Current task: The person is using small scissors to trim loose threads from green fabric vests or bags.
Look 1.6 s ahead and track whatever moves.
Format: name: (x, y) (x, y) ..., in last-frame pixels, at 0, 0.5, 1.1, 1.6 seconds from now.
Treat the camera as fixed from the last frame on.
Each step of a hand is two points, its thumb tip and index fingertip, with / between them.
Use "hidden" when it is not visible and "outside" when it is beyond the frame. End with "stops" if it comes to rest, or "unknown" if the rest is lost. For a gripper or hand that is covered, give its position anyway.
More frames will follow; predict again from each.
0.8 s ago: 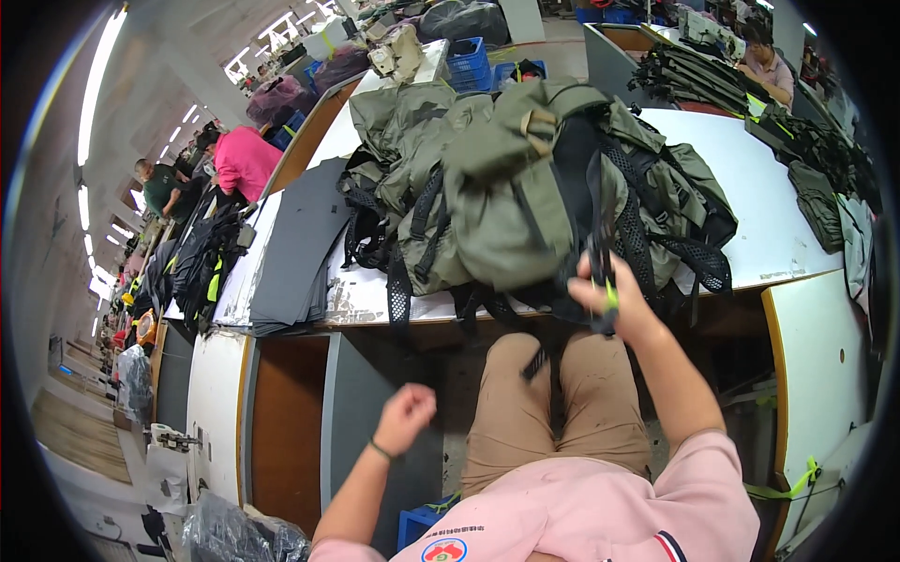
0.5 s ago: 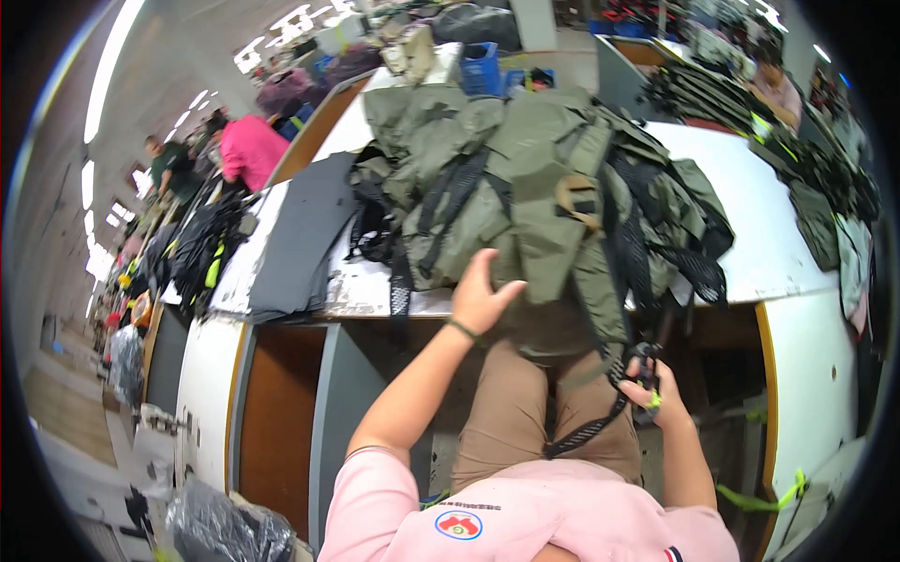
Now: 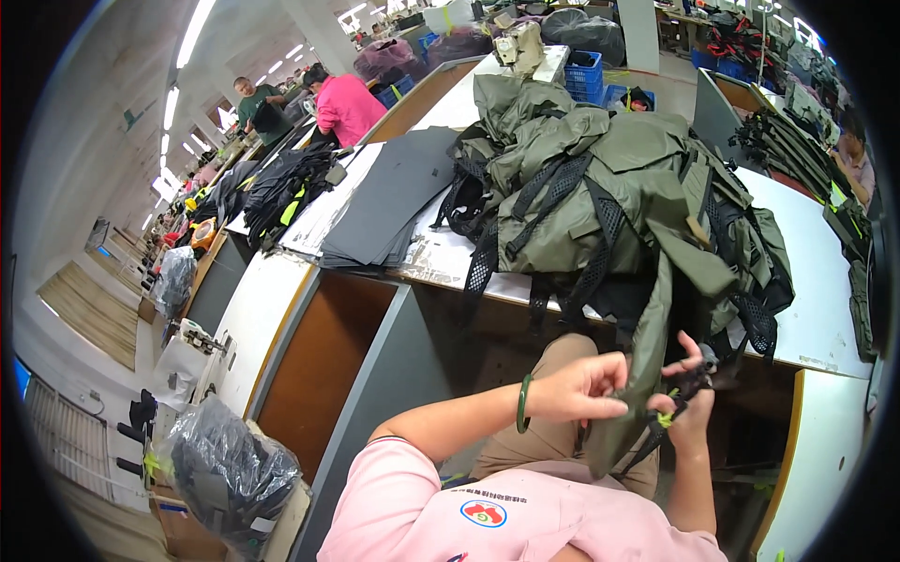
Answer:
olive green fabric bag with black mesh straps: (672, 267) (649, 313) (645, 300) (651, 294)
small scissors with neon yellow band: (675, 407) (700, 388) (712, 383) (716, 381)
left hand: (621, 414)/(615, 395) (485, 427)/(474, 413) (633, 280)/(640, 241) (639, 250)/(653, 237)
right hand: (648, 396)/(682, 366) (694, 360)/(705, 361) (715, 363)/(720, 367) (715, 362)/(720, 364)

